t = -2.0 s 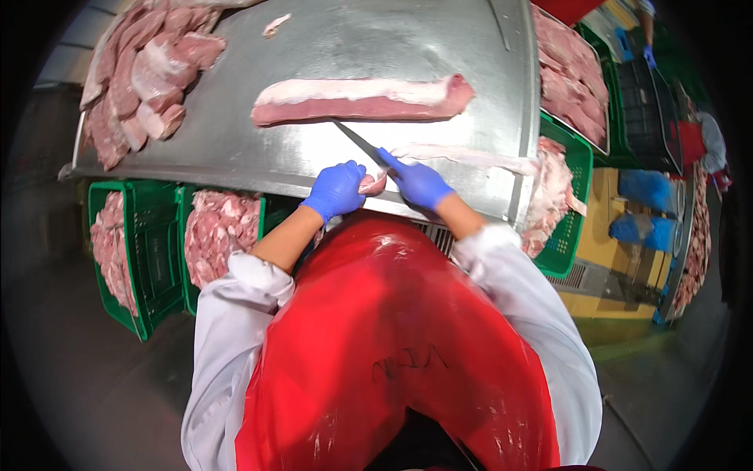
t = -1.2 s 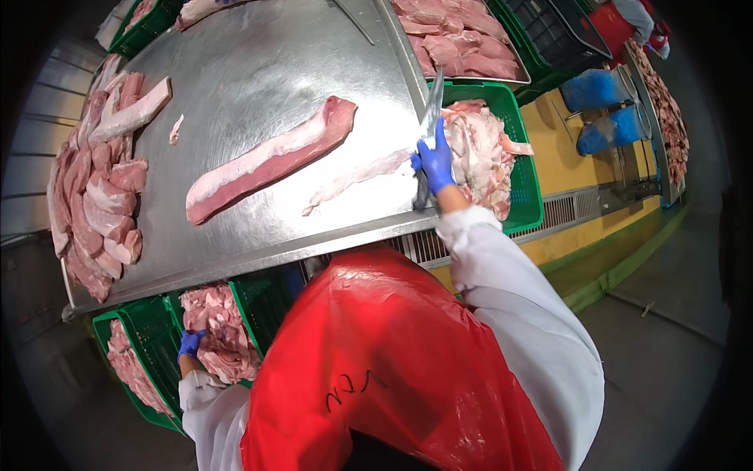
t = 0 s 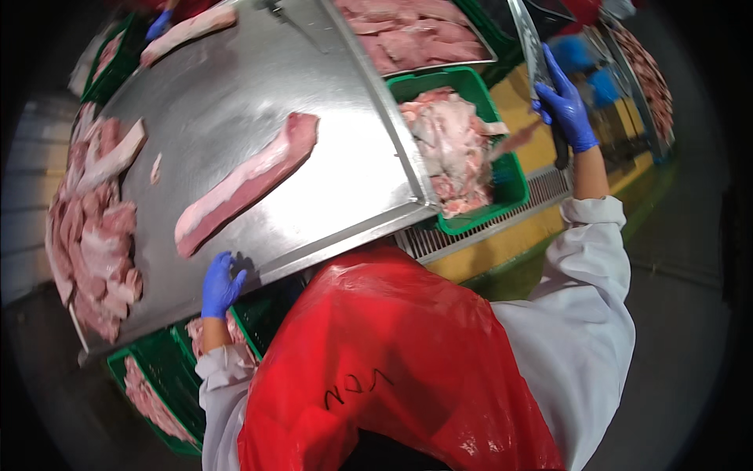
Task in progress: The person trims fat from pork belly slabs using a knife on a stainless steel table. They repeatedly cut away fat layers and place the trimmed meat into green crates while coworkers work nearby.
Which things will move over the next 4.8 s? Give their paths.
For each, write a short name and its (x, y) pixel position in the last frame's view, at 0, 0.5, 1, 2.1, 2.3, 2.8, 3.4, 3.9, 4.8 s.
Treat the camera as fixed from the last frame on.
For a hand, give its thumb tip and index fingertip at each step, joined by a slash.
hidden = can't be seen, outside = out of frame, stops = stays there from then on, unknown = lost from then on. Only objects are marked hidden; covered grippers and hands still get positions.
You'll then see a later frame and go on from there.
large knife with black handle: (540, 71) (412, 71) (367, 153) (314, 186) (303, 168) (291, 188) (295, 177) (279, 139) (256, 190)
thin white fat strip: (513, 140) (408, 109) hidden hidden hidden hidden hidden hidden hidden
long strip of fat and meat: hidden hidden hidden (293, 152) (301, 139) (277, 127) (235, 155) (243, 167) (241, 161)
left hand: (243, 273)/(232, 261) (280, 144)/(268, 144) (308, 144)/(307, 148) (294, 133)/(292, 135) (302, 123)/(301, 128) (281, 90)/(281, 94) (193, 146)/(186, 148) (236, 171)/(239, 153) (233, 129)/(241, 118)
right hand: (537, 90)/(541, 54) (411, 92)/(424, 63) (360, 172)/(376, 138) (321, 200)/(313, 166) (310, 185)/(308, 153) (295, 208)/(295, 170) (295, 194)/(305, 154) (278, 149)/(279, 118) (251, 192)/(250, 159)

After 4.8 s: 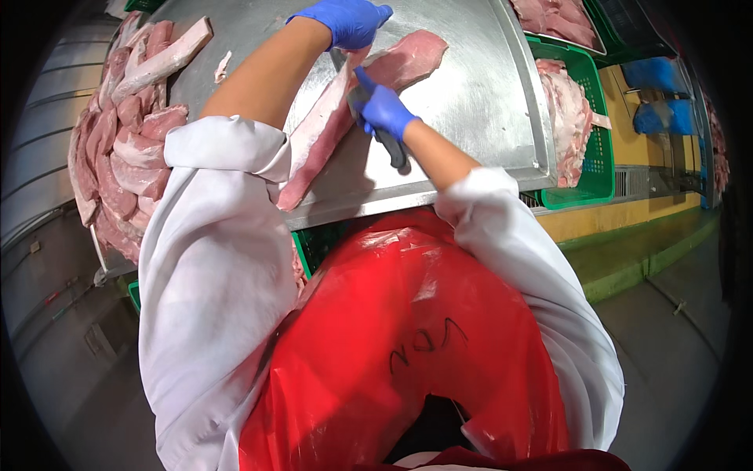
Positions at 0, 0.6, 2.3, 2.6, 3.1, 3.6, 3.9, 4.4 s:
large knife with black handle: (362, 108) (351, 150) (302, 190) (438, 58) (439, 64) (440, 71) (419, 64) (421, 115)
long pork slab: (341, 112) (341, 112) (341, 112) (341, 112) (365, 103) (386, 104) (384, 105) (366, 105)
long strip of fat and meat: (346, 73) (314, 87) (166, 318) (257, 296) hidden hidden hidden hidden
left hand: (359, 30)/(367, 23) (324, 33)/(332, 15) (131, 411)/(116, 404) (237, 327)/(223, 318) (377, 57)/(370, 46) (405, 58)/(401, 64) (400, 53)/(397, 60) (388, 42)/(388, 51)
right hand: (358, 109)/(359, 72) (351, 161)/(343, 120) (325, 199)/(295, 167) (437, 76)/(441, 40) (434, 70)/(453, 44) (435, 85)/(456, 55) (428, 79)/(427, 46) (421, 119)/(420, 85)

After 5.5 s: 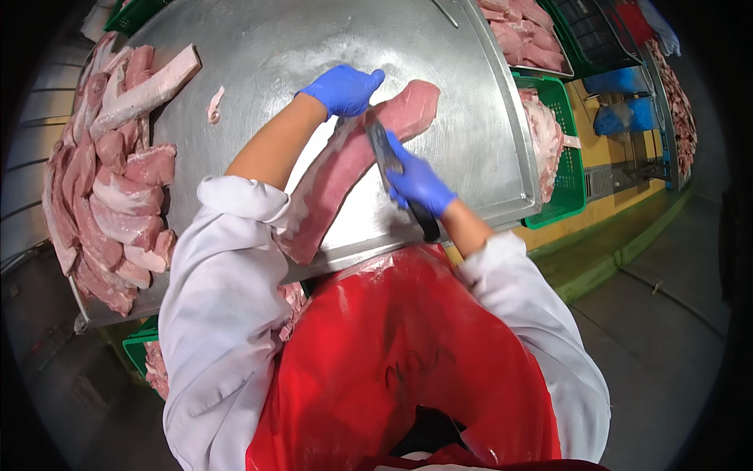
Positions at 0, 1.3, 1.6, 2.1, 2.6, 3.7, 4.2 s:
large knife with black handle: (385, 155) (339, 225) (301, 209) (323, 257) (336, 260) (325, 148) (327, 217)
long pork slab: (348, 155) (336, 161) (336, 161) (336, 161) (336, 161) (327, 145) (335, 133)
narrow pink meat strip: (351, 122) (242, 224) (239, 249) (194, 356) (181, 392) hidden hidden
left hand: (364, 101)/(371, 86) (201, 149)/(196, 133) (176, 192)/(169, 176) (88, 377)/(75, 373) (138, 470)/(129, 464) (293, 207)/(291, 212) (295, 211)/(295, 214)
right hand: (386, 167)/(387, 129) (355, 239)/(335, 203) (327, 224)/(301, 194) (328, 259)/(300, 234) (363, 261)/(330, 241) (326, 155)/(315, 119) (344, 226)/(313, 199)

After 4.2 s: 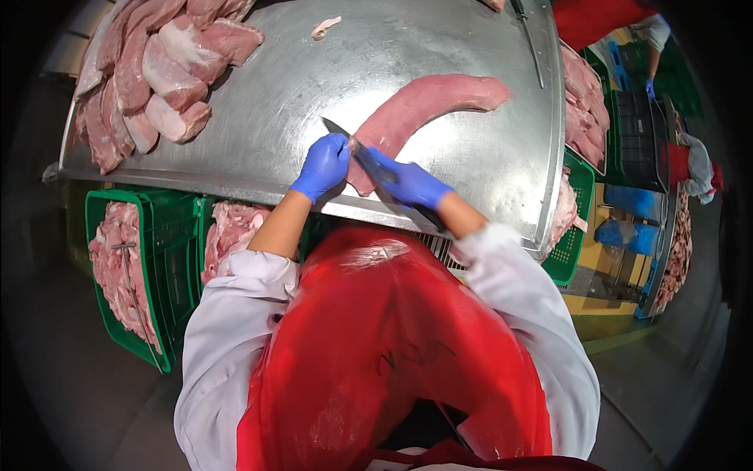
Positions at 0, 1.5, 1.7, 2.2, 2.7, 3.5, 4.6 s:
large knife with black handle: (374, 167) (450, 132) (453, 170) (510, 242) (544, 256) (557, 244) (493, 193)
long pork slab: (414, 106) (427, 136) (388, 126) (469, 115) (608, 115) hidden hidden
short lean pork piece: hidden hidden (477, 103) (477, 103) (462, 113) (639, 100) hidden
left hand: (349, 147)/(345, 150) (413, 144)/(409, 128) (405, 126)/(391, 108) (522, 91)/(517, 81) (504, 100)/(490, 64) (652, 108)/(626, 73) (175, 25)/(153, 20)
right hand: (386, 182)/(370, 146) (456, 161)/(453, 126) (461, 198)/(461, 160) (505, 262)/(523, 236) (534, 276)/(552, 257) (549, 257)/(565, 239) (495, 217)/(509, 186)

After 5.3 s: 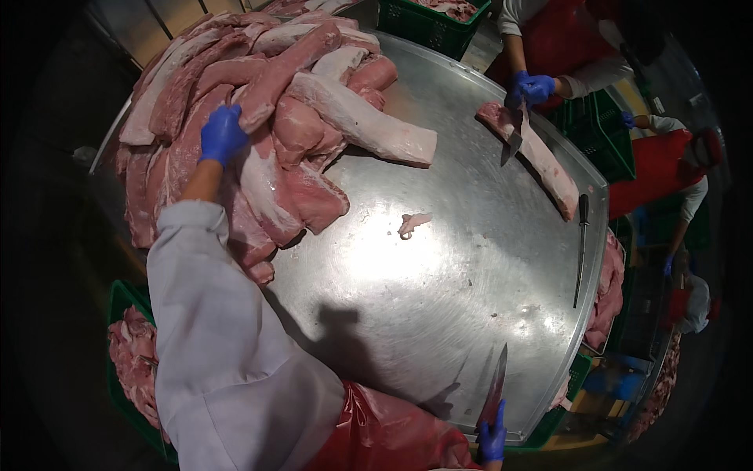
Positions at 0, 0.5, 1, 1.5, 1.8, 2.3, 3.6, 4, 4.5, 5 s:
large knife with black handle: (491, 406) (490, 408) (534, 415) (527, 422) (526, 370) (517, 328) (487, 347) (484, 356) (466, 386) (439, 432)
thick fat-covered pork slab: (282, 71) (343, 235) (540, 347) (477, 352) (473, 347) (470, 346) (480, 334) (479, 327) (484, 330) (470, 282)
left hand: (246, 127)/(240, 113) (385, 329)/(379, 307) (539, 378)/(543, 353) (437, 377)/(436, 354) (509, 320)/(522, 294) (501, 316)/(514, 292) (476, 347)/(494, 322) (487, 333)/(503, 309) (470, 361)/(487, 342) (461, 295)/(458, 273)
right hand: (485, 425)/(504, 402) (486, 423)/(506, 401) (520, 425)/(543, 412) (517, 429)/(535, 416) (518, 381)/(537, 360) (515, 337)/(529, 312) (482, 357)/(501, 333) (480, 369)/(496, 344) (462, 394)/(480, 368) (437, 444)/(454, 420)

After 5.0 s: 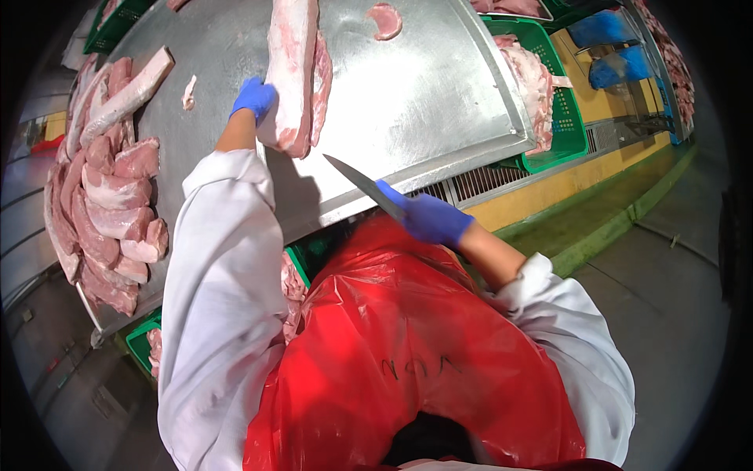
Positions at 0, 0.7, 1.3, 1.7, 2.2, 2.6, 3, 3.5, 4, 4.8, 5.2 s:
large knife with black handle: (386, 200) (410, 92) (535, 151) (518, 106) (425, 74) (474, 96) (564, 179) (510, 93) (429, 86) (388, 77) (389, 59)
thick fat-covered pork slab: (291, 65) (273, 62) (284, 70) (284, 70) (284, 70) (286, 60) (280, 52) (331, 86) (314, 94) (321, 80) (334, 77)
round meat offcut: (385, 21) (385, 21) (400, 7) (356, 69) (225, 329) hidden hidden hidden hidden hidden hidden
ragged meat trimming: (321, 88) (373, 64) (383, 29) (361, 89) (239, 330) hidden hidden hidden hidden hidden hidden
left hand: (278, 79)/(266, 72) (251, 107)/(247, 99) (417, 33)/(403, 12) (353, 71)/(347, 72) (233, 317)/(220, 323) (313, 44)/(296, 22) outside (390, 44)/(370, 37) (383, 39)/(369, 39) (396, 24)/(398, 15) (437, 28)/(431, 22)
right hand: (405, 216)/(387, 174) (429, 123)/(418, 86) (534, 170)/(548, 135) (517, 132)/(526, 97) (438, 97)/(430, 59) (483, 122)/(484, 81) (553, 199)/(576, 174) (507, 110)/(517, 82) (435, 102)/(429, 61) (386, 96)/(386, 69) (389, 88)/(385, 95)

